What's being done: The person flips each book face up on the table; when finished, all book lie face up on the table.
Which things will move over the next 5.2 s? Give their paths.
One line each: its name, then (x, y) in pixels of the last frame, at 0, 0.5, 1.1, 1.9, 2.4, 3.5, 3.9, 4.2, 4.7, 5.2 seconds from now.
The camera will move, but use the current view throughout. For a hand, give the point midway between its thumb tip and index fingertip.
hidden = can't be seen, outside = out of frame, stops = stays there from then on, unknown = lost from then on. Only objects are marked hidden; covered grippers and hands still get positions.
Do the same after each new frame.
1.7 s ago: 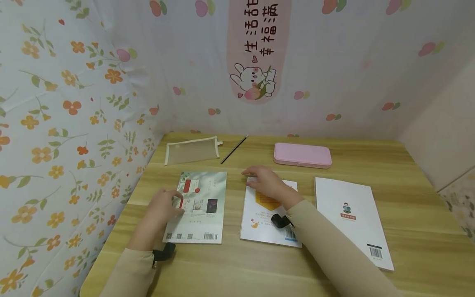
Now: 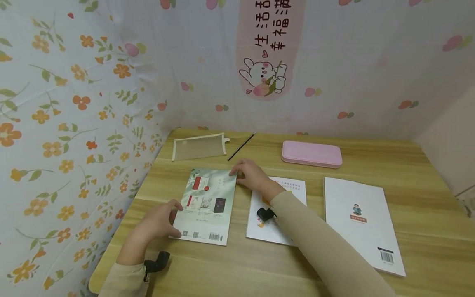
white magazine with dark cover picture and pale green back: (206, 205) (206, 205) (205, 193) (205, 171) (204, 160) (207, 193) (206, 199) stops
left hand: (183, 224) (184, 225) (179, 223) (168, 186) (160, 174) (171, 202) (171, 214) (171, 216) (179, 196) (186, 184)
right hand: (235, 179) (236, 178) (241, 174) (251, 160) (252, 153) (241, 176) (239, 180) (240, 185) (239, 196) (238, 218)

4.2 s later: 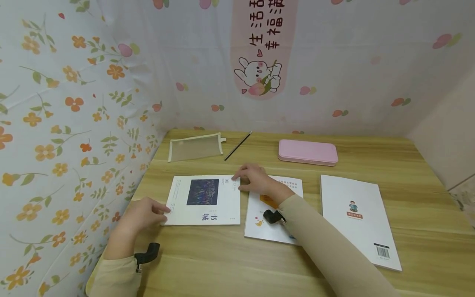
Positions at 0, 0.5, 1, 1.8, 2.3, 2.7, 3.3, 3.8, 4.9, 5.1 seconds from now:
left hand: (169, 217) (176, 197) (183, 184) (179, 189) (175, 195) (173, 199) (170, 210) (176, 219) (226, 205) (237, 207)
right hand: (237, 184) (236, 196) (235, 217) (237, 213) (242, 203) (241, 195) (240, 183) (237, 177) (277, 182) (287, 182)

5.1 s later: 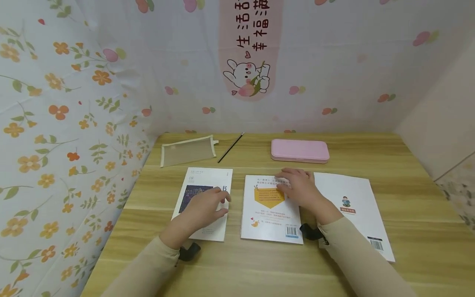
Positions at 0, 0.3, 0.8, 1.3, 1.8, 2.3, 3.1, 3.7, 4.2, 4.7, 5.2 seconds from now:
white picture book with orange bear cover: (272, 208) (272, 208) (272, 208) (272, 208) (272, 208) (273, 207) (273, 201) (279, 189) (276, 182) (272, 192) (271, 203)
left hand: (231, 209) (240, 212) (248, 219) (249, 223) (249, 225) (247, 234) (244, 228) (247, 218) (243, 212) (246, 220) (250, 232)
right hand: (280, 181) (292, 180) (300, 186) (297, 189) (298, 187) (298, 186) (304, 182) (310, 166) (310, 159) (302, 166) (294, 177)

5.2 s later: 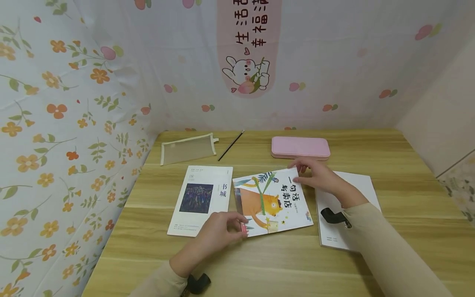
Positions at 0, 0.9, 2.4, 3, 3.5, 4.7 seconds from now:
left hand: (250, 230) (240, 211) (240, 217) (246, 228) (249, 227) (305, 219)
right hand: (294, 175) (298, 202) (304, 194) (297, 183) (308, 184) (370, 183)

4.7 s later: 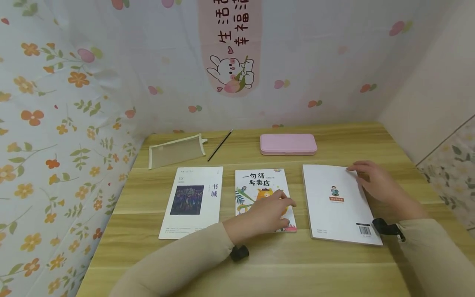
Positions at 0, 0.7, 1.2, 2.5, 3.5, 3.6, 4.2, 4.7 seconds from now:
large book with colorful illustrated cover and white back: (340, 203) (340, 203) (340, 203) (340, 201) (346, 178) (347, 177) (342, 164) (336, 167)
left hand: (295, 214) (321, 225) (318, 226) (309, 225) (310, 201) (311, 199) (311, 190) (305, 189)
right hand: (356, 175) (359, 177) (358, 178) (366, 180) (376, 159) (379, 155) (380, 144) (371, 149)

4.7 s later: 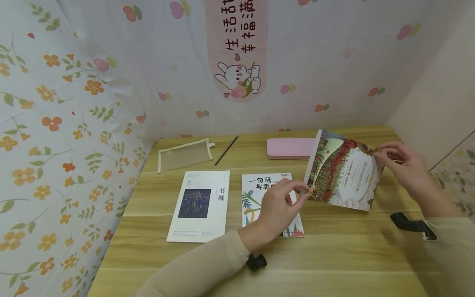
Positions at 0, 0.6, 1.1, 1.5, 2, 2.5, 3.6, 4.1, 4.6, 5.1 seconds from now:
large book with colorful illustrated cover and white back: (344, 171) (344, 192) (347, 201) (348, 201) (346, 203) (348, 203) (347, 203) (347, 203) (349, 200) (348, 205)
left hand: (312, 193) (318, 209) (324, 221) (325, 225) (316, 225) (301, 188) (308, 191) (306, 196) (308, 203) (313, 213)
right hand: (380, 152) (370, 168) (363, 173) (362, 175) (364, 181) (374, 197) (387, 216) (389, 211) (391, 203) (386, 193)

